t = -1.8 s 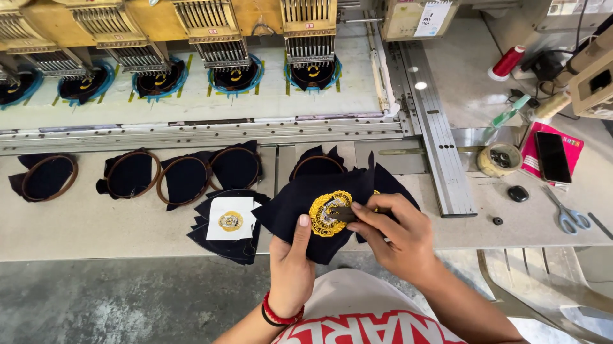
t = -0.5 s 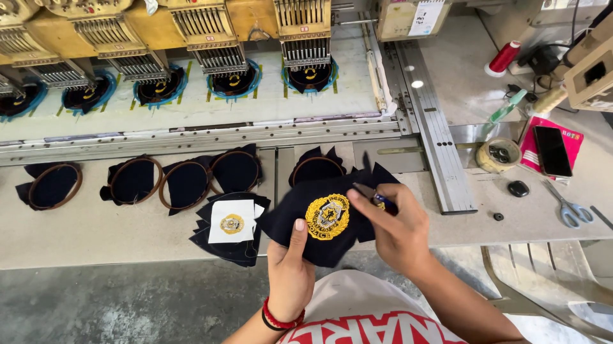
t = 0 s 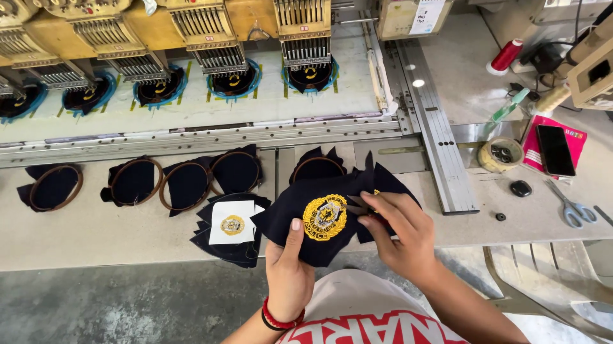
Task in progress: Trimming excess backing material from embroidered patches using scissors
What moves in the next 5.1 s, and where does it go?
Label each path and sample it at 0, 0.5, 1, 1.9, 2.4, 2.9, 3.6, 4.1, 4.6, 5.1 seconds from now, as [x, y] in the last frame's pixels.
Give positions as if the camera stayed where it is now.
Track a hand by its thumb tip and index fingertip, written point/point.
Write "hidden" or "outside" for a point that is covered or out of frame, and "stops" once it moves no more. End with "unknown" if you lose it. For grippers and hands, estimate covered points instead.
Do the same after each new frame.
red and blue thread snips: [362, 205] [360, 207] [358, 209] [363, 213] [359, 213] [362, 217] [353, 230] [348, 227] [344, 223] [343, 229]
left hand: [295, 223]/[295, 199] [294, 220]/[297, 197] [293, 222]/[295, 197] [313, 229]/[304, 202] [319, 229]/[317, 204] [316, 228]/[311, 204] [307, 227]/[303, 201] stops
right hand: [364, 215]/[366, 197] [366, 212]/[364, 198] [364, 215]/[363, 200] [366, 219]/[367, 203] [357, 224]/[359, 201] [364, 223]/[363, 205] [354, 236]/[353, 222] [352, 232]/[350, 213] [347, 230]/[345, 214] [344, 234]/[345, 216]

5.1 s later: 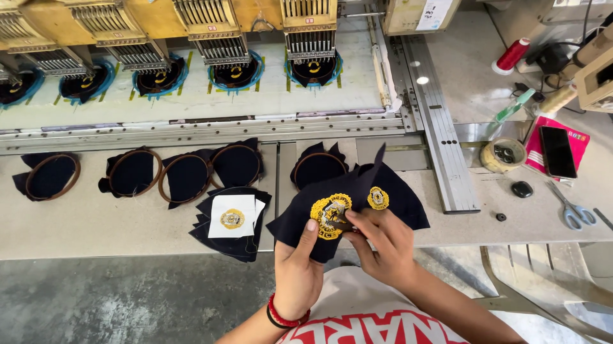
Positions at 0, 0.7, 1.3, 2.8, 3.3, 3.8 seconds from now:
navy fabric with gold police badge: [322, 212] [319, 210] [316, 207] [315, 209] [309, 211] [318, 206]
red and blue thread snips: [347, 226] [362, 219] [356, 219] [357, 224] [355, 234] [379, 262]
right hand: [347, 231]/[349, 213] [357, 233]/[360, 201] [353, 227]/[351, 203] [348, 229]/[349, 208] [339, 227]/[338, 225] [339, 262]/[327, 248]

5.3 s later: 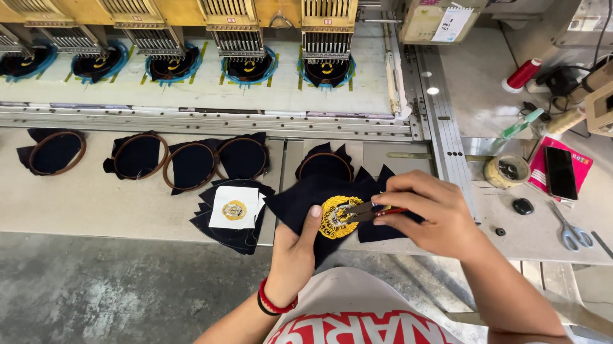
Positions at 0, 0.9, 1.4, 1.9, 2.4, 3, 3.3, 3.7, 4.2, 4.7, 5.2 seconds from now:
navy fabric with gold police badge: [326, 212] [322, 213] [324, 207] [324, 205] [325, 203] [335, 199] [334, 199] [331, 198] [326, 197] [331, 195] [323, 196]
left hand: [320, 209]/[335, 205] [315, 217]/[326, 198] [331, 227]/[321, 193] [331, 222]/[327, 192] [335, 218]/[329, 186] [336, 215]/[332, 185] [339, 215]/[334, 185] [340, 214]/[334, 183] [333, 212]/[327, 182] [336, 217]/[328, 185] [341, 216]/[323, 175]

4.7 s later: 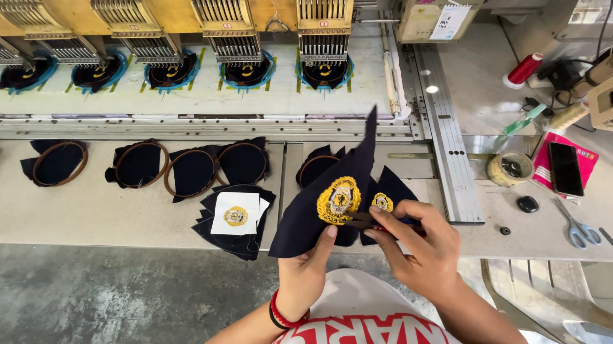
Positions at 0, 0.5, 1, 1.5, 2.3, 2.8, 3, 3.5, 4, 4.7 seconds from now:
navy fabric with gold police badge: [328, 203] [319, 204] [317, 202] [315, 201] [312, 198] [316, 201] [316, 203] [319, 207] [319, 205] [325, 207]
left hand: [333, 225]/[324, 192] [338, 224]/[318, 183] [337, 223]/[315, 184] [336, 222]/[314, 185] [333, 218]/[322, 191] [336, 223]/[319, 188] [337, 225]/[320, 190] [341, 227]/[325, 192] [341, 224]/[325, 189] [347, 227]/[342, 199]
right hand: [370, 225]/[375, 211] [369, 225]/[371, 210] [373, 227]/[378, 210] [368, 226]/[376, 208] [364, 224]/[366, 209] [365, 230]/[370, 210] [369, 229]/[371, 212] [371, 232]/[373, 213] [370, 236]/[372, 216] [378, 217]/[346, 215]

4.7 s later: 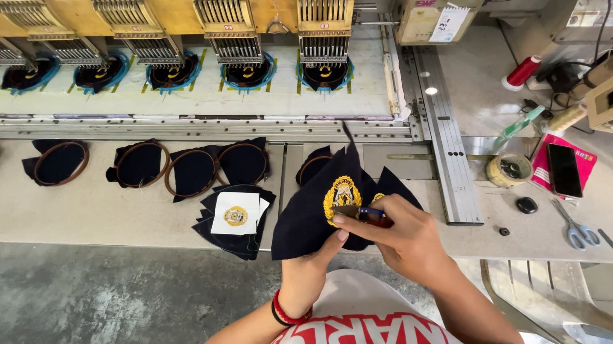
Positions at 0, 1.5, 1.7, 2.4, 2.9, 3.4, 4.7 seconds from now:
navy fabric with gold police badge: [324, 205] [327, 199] [326, 230] [325, 206] [339, 212] [342, 229] [341, 235]
red and blue thread snips: [364, 214] [378, 220] [403, 207] [379, 225] [379, 211] [373, 217] [357, 213]
left hand: [346, 225]/[341, 197] [343, 224]/[339, 209] [334, 223]/[337, 210] [317, 217]/[325, 202] [320, 222]/[322, 225] [330, 229]/[328, 238] [329, 229]/[335, 215]
right hand: [377, 216]/[345, 213] [358, 210]/[366, 214] [362, 217]/[372, 216] [360, 234]/[366, 193] [376, 217]/[379, 192] [372, 221]/[374, 202] [358, 224]/[351, 198]

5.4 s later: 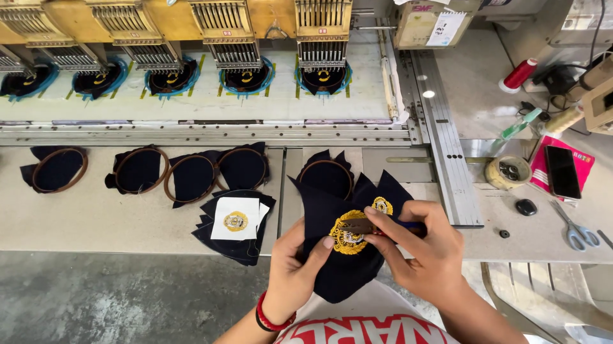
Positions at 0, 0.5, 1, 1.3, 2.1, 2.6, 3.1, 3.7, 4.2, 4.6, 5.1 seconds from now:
left hand: [330, 237]/[336, 232] [331, 238]/[336, 237] [332, 236]/[330, 244] [329, 231]/[335, 235] [332, 232]/[338, 236] [332, 233]/[336, 238] [332, 235]/[337, 235] [331, 233]/[335, 240] [329, 236]/[330, 245] stops
right hand: [372, 230]/[375, 210] [373, 231]/[375, 210] [373, 227]/[374, 211] [363, 232]/[361, 205] [360, 234]/[362, 209] [363, 231]/[371, 211] [365, 231]/[372, 209] [362, 228]/[369, 207] [355, 233]/[356, 211] [356, 234]/[354, 211] [366, 234]/[368, 207]

